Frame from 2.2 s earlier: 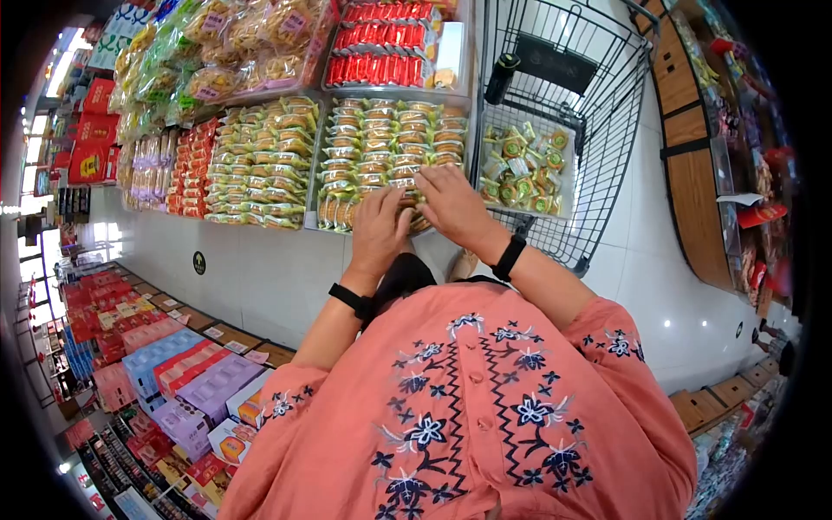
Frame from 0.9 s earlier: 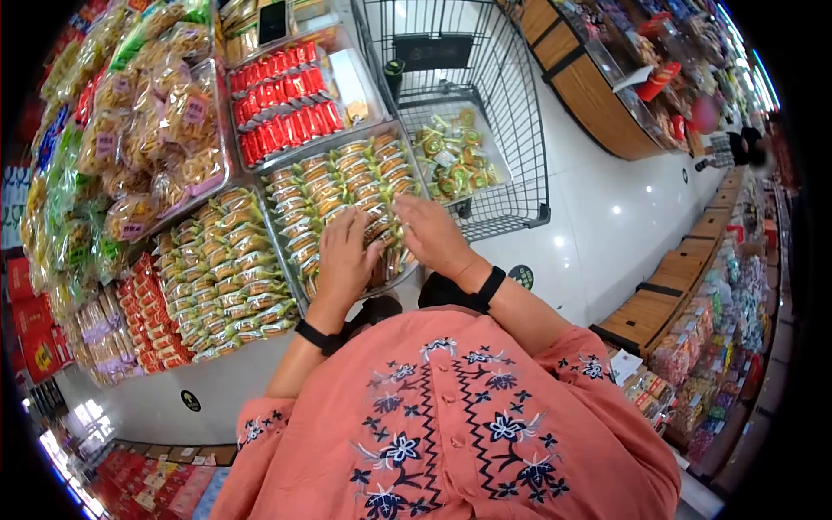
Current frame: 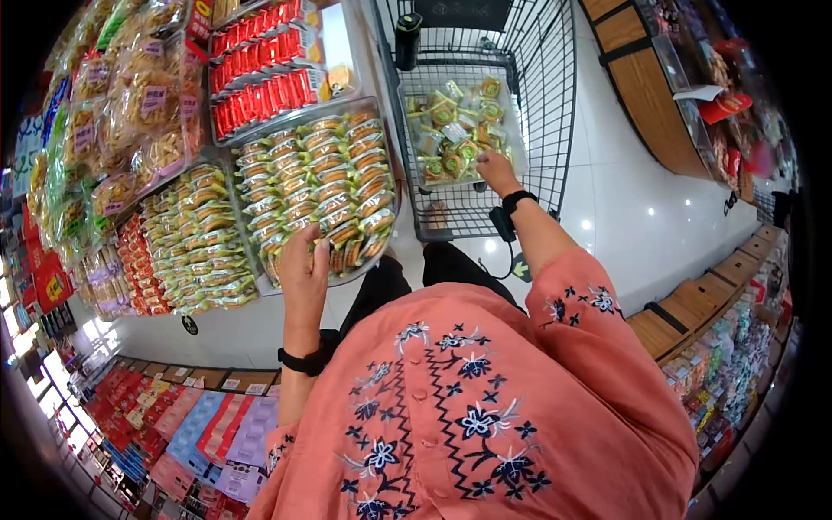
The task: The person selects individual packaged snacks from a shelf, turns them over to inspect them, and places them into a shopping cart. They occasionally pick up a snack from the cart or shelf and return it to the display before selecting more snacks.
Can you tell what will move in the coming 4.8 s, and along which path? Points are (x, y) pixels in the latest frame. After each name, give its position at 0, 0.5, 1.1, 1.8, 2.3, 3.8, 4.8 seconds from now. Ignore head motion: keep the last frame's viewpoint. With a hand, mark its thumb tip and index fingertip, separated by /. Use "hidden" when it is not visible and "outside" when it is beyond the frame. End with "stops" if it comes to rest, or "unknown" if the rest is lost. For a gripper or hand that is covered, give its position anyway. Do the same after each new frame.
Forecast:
round cake in green-labeled wrapper: hidden hidden hidden (400, 123) (238, 211) (242, 143) (241, 148)
left hand: (323, 243)/(316, 228) (336, 234)/(326, 217) (326, 244)/(314, 229) (211, 214)/(190, 200) (201, 216)/(220, 201) (230, 152)/(221, 146) (260, 201)/(253, 180)
right hand: (476, 164)/(477, 160) (456, 167)/(460, 163) (456, 150)/(463, 156) (431, 121)/(427, 122) (247, 198)/(245, 195) (279, 197)/(286, 182) (304, 188)/(304, 180)

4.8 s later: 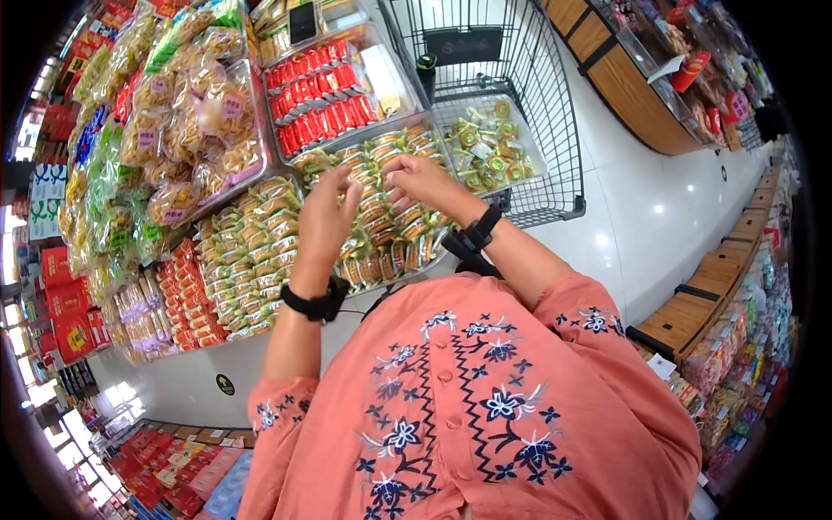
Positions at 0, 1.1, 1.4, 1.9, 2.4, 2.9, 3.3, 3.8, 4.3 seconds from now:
round cake in green-labeled wrapper: hidden (470, 185) (468, 190) (478, 149) (437, 141) (384, 175) (339, 184) (307, 169) (308, 166)
left hand: (356, 183)/(347, 168) (435, 192)/(437, 197) (442, 197)/(443, 201) (442, 185)/(442, 191) (424, 145)/(415, 139) (366, 177)/(361, 172) (328, 191)/(317, 180) (299, 184)/(281, 172) (307, 193)/(297, 177)
right hand: (390, 177)/(384, 175) (471, 184)/(475, 180) (464, 188)/(474, 179) (484, 149)/(481, 150) (453, 137)/(443, 141) (400, 170)/(403, 176) (352, 188)/(354, 174) (325, 164)/(329, 165) (324, 162)/(329, 160)

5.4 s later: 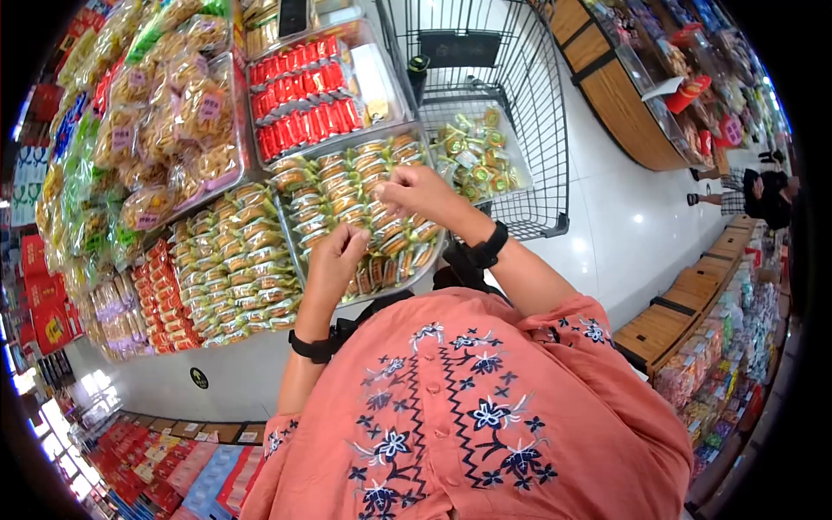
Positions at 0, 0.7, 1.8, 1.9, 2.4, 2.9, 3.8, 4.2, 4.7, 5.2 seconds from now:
round cake in green-labeled wrapper: hidden (458, 143) (465, 124) (456, 130) (381, 175) (337, 192) (318, 221) (298, 193) (297, 183) (299, 186)
left hand: (366, 234)/(361, 245) (383, 221)/(382, 221) (439, 145)/(432, 145) (440, 134)/(436, 133) (357, 179)/(365, 175) (305, 199)/(315, 186) (302, 235)/(296, 215) (281, 210)/(270, 198) (272, 199)/(272, 197) (282, 203)/(275, 196)
right hand: (379, 187)/(391, 199) (465, 145)/(467, 128) (492, 115)/(487, 121) (483, 120)/(479, 125) (410, 169)/(406, 176) (359, 188)/(359, 188) (333, 228)/(335, 223) (312, 195)/(319, 191) (311, 184)/(314, 180) (313, 191)/(320, 184)

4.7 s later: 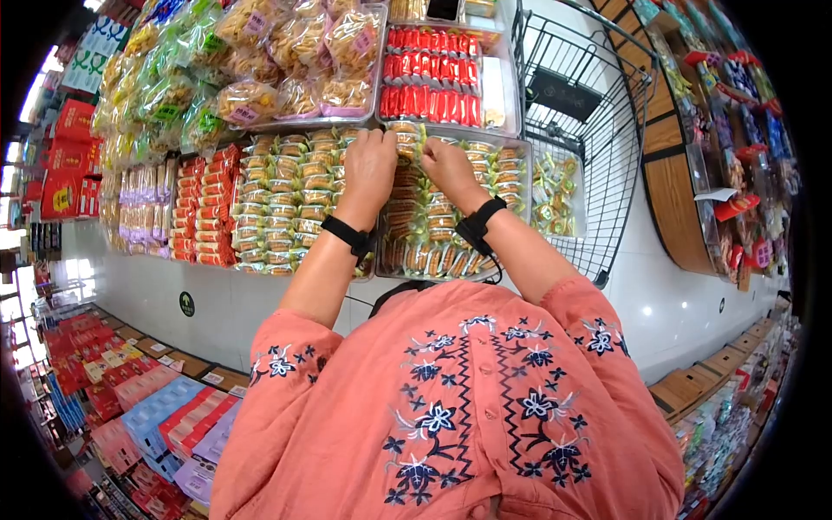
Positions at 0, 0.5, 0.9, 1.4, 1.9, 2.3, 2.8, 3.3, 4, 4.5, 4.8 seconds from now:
round cake in green-labeled wrapper: hidden hidden hidden hidden hidden (518, 205) (574, 169) (494, 180) (431, 173) (399, 168) (401, 166)
left hand: (388, 151)/(390, 148) (396, 159)/(395, 149) (435, 161)/(429, 150) (507, 209)/(502, 205) (500, 231)/(497, 230) (506, 236)/(502, 234) (557, 180)/(556, 188) (496, 179)/(494, 169) (396, 202)/(385, 186) (399, 198)/(388, 182) (409, 196)/(395, 175)
right hand: (424, 155)/(427, 153) (425, 161)/(432, 158) (454, 162)/(453, 163) (567, 180)/(563, 179) (527, 198)/(530, 187) (524, 201)/(525, 197) (591, 185)/(596, 171) (528, 193)/(532, 172) (451, 183)/(453, 167) (413, 176)/(415, 161) (417, 173)/(420, 158)

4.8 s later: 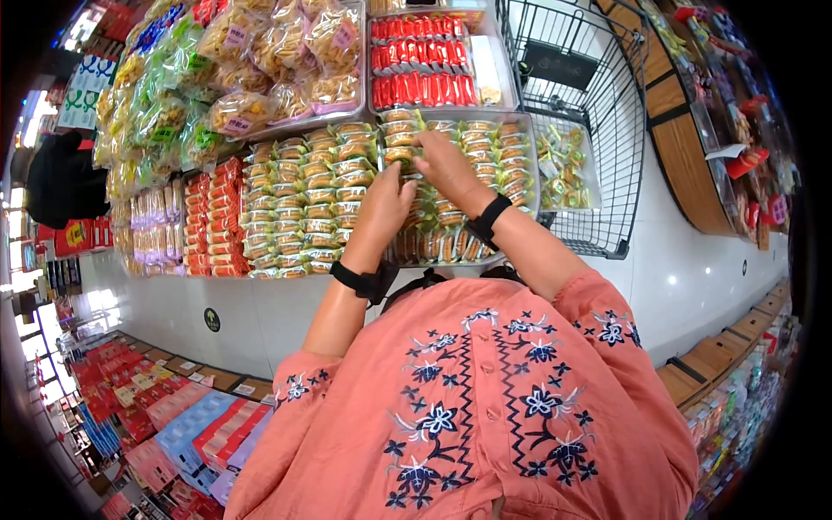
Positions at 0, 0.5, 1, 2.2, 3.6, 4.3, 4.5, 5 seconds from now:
round cake in green-labeled wrapper: hidden hidden hidden hidden (497, 180) (558, 205) (573, 218) (524, 234)
left hand: (412, 183)/(395, 164) (418, 178)/(402, 172) (440, 175)/(436, 180) (525, 209)/(522, 213) (474, 170)/(470, 176) (541, 206)/(537, 213) (556, 221)/(550, 226) (517, 241)/(492, 221)
right hand: (417, 159)/(418, 143) (427, 158)/(426, 142) (534, 109)/(532, 104) (550, 146)/(551, 145) (507, 184)/(505, 177) (573, 201)/(557, 196) (590, 212)/(572, 208) (545, 234)/(527, 221)

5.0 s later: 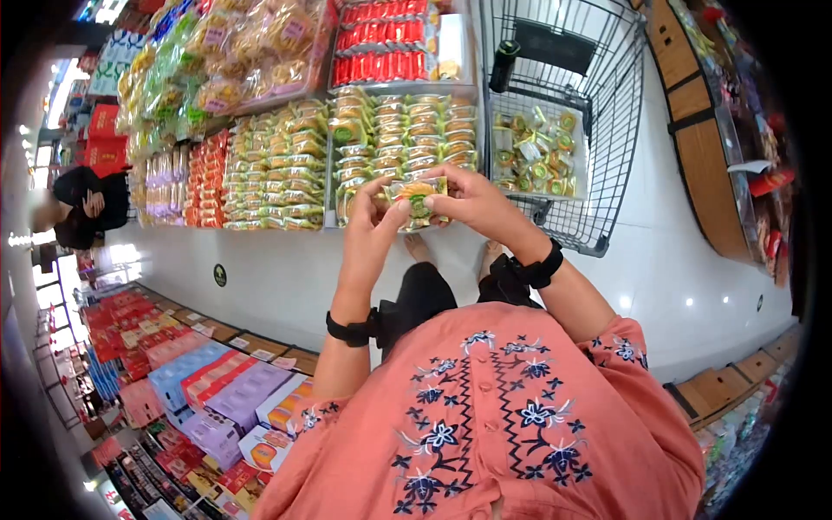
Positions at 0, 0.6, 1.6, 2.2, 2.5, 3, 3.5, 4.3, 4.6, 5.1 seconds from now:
round cake in green-labeled wrapper: (416, 198) (349, 177) (365, 157) (352, 137) (350, 134) (353, 136) (352, 138) stops
left hand: (405, 204)/(392, 184) (328, 184)/(324, 165) (351, 169)/(341, 147) (331, 146)/(327, 126) (331, 142)/(325, 126) (334, 141)/(327, 127) (335, 145)/(325, 127) (414, 150)/(412, 150) (444, 165)/(443, 164) (457, 176)/(452, 176)
right hand: (430, 197)/(421, 185) (347, 184)/(351, 166) (378, 166)/(381, 152) (363, 140)/(367, 135) (360, 134)/(364, 130) (363, 136)/(367, 131) (363, 139)/(369, 136) (553, 123)/(554, 122) (549, 126)/(549, 126) (537, 121)/(540, 123)

